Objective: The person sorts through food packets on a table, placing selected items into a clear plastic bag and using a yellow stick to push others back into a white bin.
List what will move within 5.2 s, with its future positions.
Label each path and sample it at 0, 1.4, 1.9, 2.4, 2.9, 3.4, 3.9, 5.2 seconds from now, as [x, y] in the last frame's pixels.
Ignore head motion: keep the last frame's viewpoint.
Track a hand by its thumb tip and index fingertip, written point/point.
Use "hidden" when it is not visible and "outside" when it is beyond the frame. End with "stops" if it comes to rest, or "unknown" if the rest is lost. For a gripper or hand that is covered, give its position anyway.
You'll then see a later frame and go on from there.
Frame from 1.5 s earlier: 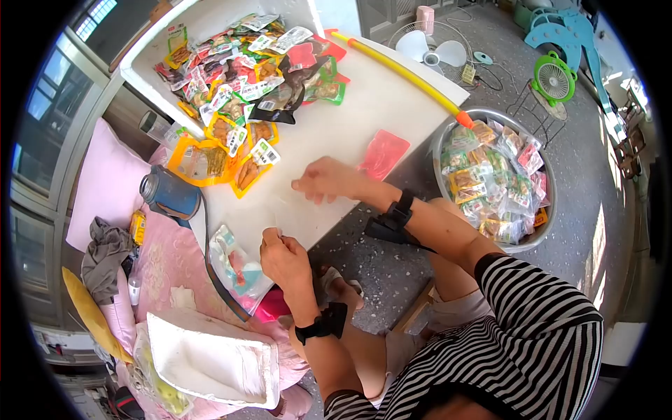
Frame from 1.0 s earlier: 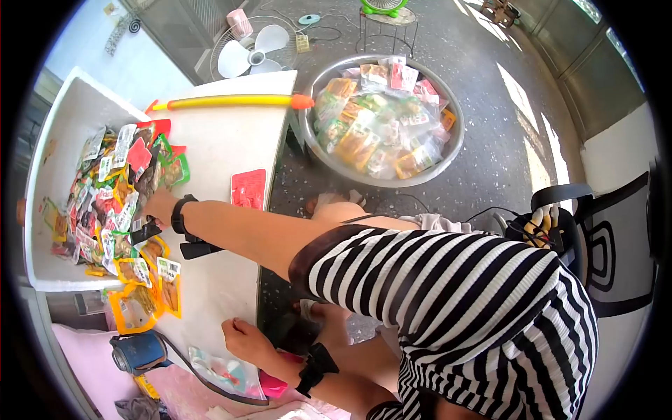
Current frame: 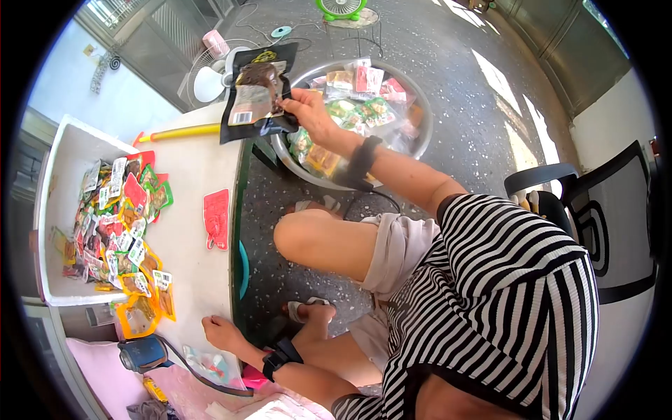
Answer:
black snack packet: [258, 92] [304, 127] stops
large orange snack packet: [136, 317] [136, 317] [132, 318] [127, 304] [259, 200] [404, 99] [411, 130] [362, 164]
right hand: [281, 103]/[277, 106] [155, 322]/[148, 305] [163, 320]/[151, 316] [127, 303]/[129, 298] [279, 189]/[274, 192] [421, 99]/[417, 103] [398, 121]/[399, 125] [165, 290]/[160, 275]

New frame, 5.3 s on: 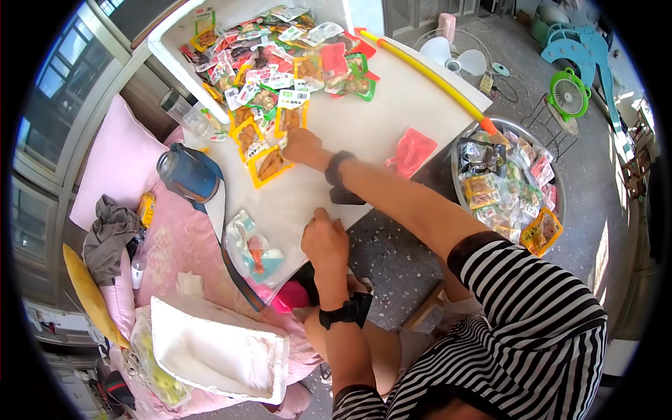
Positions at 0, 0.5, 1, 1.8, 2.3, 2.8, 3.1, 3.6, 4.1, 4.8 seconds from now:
yellow-edged snack packet: [272, 163] [357, 181] [354, 177] [297, 206] [293, 210] [296, 211] [298, 210] [300, 208] [296, 207] [288, 205]
yellow-edged snack packet: [249, 139] [249, 139] [249, 139] [249, 139] [243, 150] [328, 174] [342, 168] [360, 151] [366, 191] [292, 230]
clear plastic bag: [311, 197] [306, 195] [318, 191] [307, 202] [299, 209] [302, 210] [303, 208] [304, 204] [302, 202] [294, 221]
left hand: [335, 221]/[325, 218] [327, 211]/[322, 214] [336, 205]/[330, 191] [333, 215]/[325, 200] [330, 227]/[330, 225] [330, 228]/[328, 227] [326, 220]/[322, 215] [323, 214]/[320, 212] [332, 209]/[326, 199] [339, 213]/[334, 199]
right hand: [285, 153]/[290, 141] [372, 160]/[361, 160] [371, 167]/[359, 165] [342, 192]/[347, 204] [254, 180]/[254, 159] [344, 160]/[353, 148] [359, 170]/[367, 152] [367, 154]/[370, 154] [365, 183]/[366, 180] [330, 213]/[330, 220]

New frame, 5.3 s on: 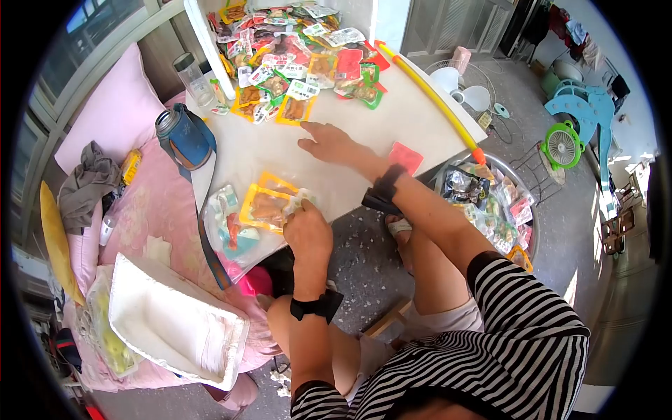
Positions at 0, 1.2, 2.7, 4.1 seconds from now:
yellow-edged snack packet: [296, 104] [351, 150] [289, 186] hidden
clear plastic bag: [275, 204] [277, 202] [267, 204] [265, 189]
left hand: [314, 212]/[308, 211] [310, 210]/[305, 205] [312, 205]/[311, 192] [329, 209]/[332, 195]
right hand: [300, 143]/[304, 128] [354, 159]/[360, 146] [324, 192]/[314, 191] [349, 167]/[350, 177]

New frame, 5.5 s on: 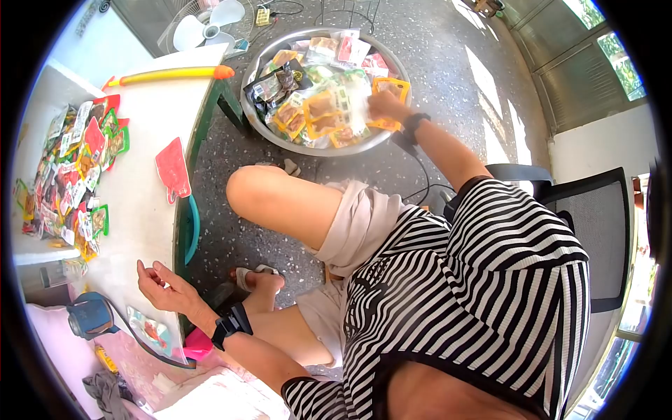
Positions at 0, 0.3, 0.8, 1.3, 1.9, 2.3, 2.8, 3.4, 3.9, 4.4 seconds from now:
clear plastic bag: [334, 109] [292, 115] stops
clear plastic bag: hidden hidden hidden hidden hidden [221, 410] [142, 380] [145, 260] [140, 278] [146, 246]
left hand: [152, 263]/[138, 260] [159, 255]/[145, 252] [154, 261]/[142, 260] [155, 260]/[143, 259] [142, 366]/[135, 376] [231, 408]/[233, 408] [151, 386]/[161, 390] [152, 260]/[148, 262] [127, 294]/[125, 292] [152, 261]/[146, 258]
right hand: [375, 109]/[378, 107] [368, 124]/[368, 128] [224, 67]/[229, 61] [199, 80]/[215, 69] [97, 295]/[95, 283] [156, 285]/[157, 279] [144, 311]/[155, 306] [142, 257]/[148, 262] [153, 255]/[159, 253] [166, 172]/[154, 148]

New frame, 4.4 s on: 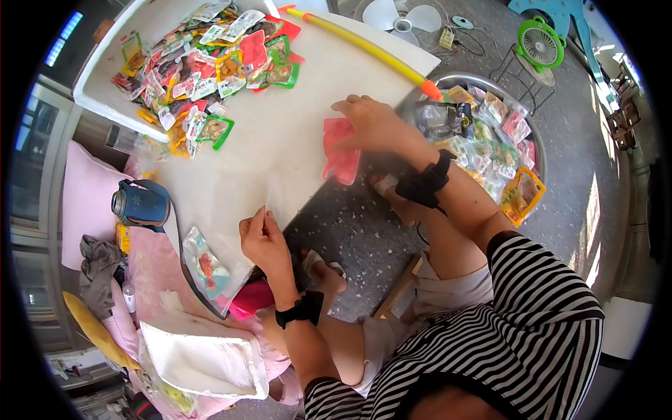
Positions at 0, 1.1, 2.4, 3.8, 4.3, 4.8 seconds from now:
clear plastic bag: [271, 197] [249, 201] [235, 204] [231, 211] [239, 217] [232, 218]
red snack packet: [340, 150] [303, 210] [238, 202] [231, 206] stops
red snack packet: [253, 50] [253, 50] [253, 50] [300, 214] [244, 216] [227, 222]
left hand: [267, 216]/[263, 208] [268, 215]/[263, 202] [267, 226]/[261, 214] [254, 226]/[249, 214] [264, 223]/[258, 209] [254, 223]/[249, 211]
right hand: [342, 146]/[339, 114] [298, 201]/[309, 205] [265, 75]/[271, 67] [327, 197]/[331, 204] [274, 216]/[272, 224] [263, 223]/[272, 230]

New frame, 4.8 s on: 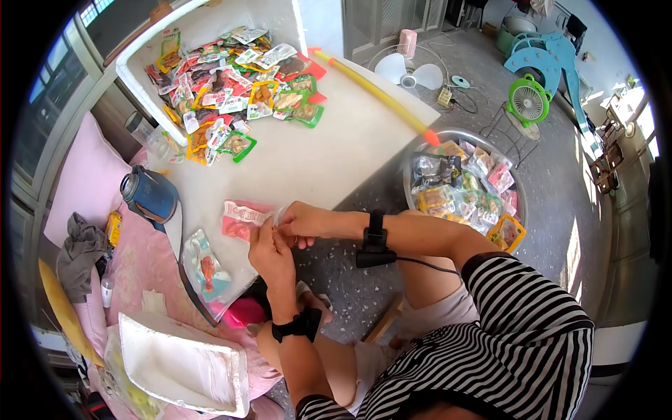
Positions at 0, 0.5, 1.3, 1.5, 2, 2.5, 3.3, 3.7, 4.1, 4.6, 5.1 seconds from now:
clear plastic bag: [252, 220] [249, 218] [249, 216] [249, 217] [249, 217] [245, 217] [246, 217] [246, 220] [246, 221] [236, 221] [237, 222]
red snack packet: [245, 224] [244, 220] [240, 218] [241, 218] [241, 218] [240, 217] [241, 218] [242, 221] [240, 222] [231, 221] [229, 222]
red snack packet: hidden hidden hidden hidden hidden [232, 96] [247, 93] [297, 157] [321, 227] [291, 233] [277, 233]
yellow-edged snack packet: hidden hidden hidden hidden [229, 124] [263, 166] [269, 174] stops
yellow-edged snack packet: [261, 99] [261, 99] [261, 99] [261, 99] [264, 102] [267, 106] [310, 155] stops
small pink-and-white snack packet: hidden hidden [213, 97] [214, 96] [245, 114] [275, 147] [285, 152] stops
left hand: [273, 228]/[270, 217] [281, 236]/[275, 223] [278, 237]/[274, 222] [278, 235]/[273, 220] [279, 234]/[274, 223] [279, 234]/[274, 222] [280, 232]/[276, 222] [278, 231]/[276, 228] [269, 230]/[268, 223] [245, 235]/[243, 225] [255, 233]/[252, 222]
right hand: [280, 231]/[285, 239] [308, 116]/[315, 122] [224, 120]/[218, 114] [216, 118]/[209, 111] [252, 124]/[253, 123] [293, 155]/[303, 154] [258, 90]/[261, 88] [331, 149]/[330, 144] [366, 219]/[360, 218] [340, 233]/[333, 231] [312, 234]/[308, 230]

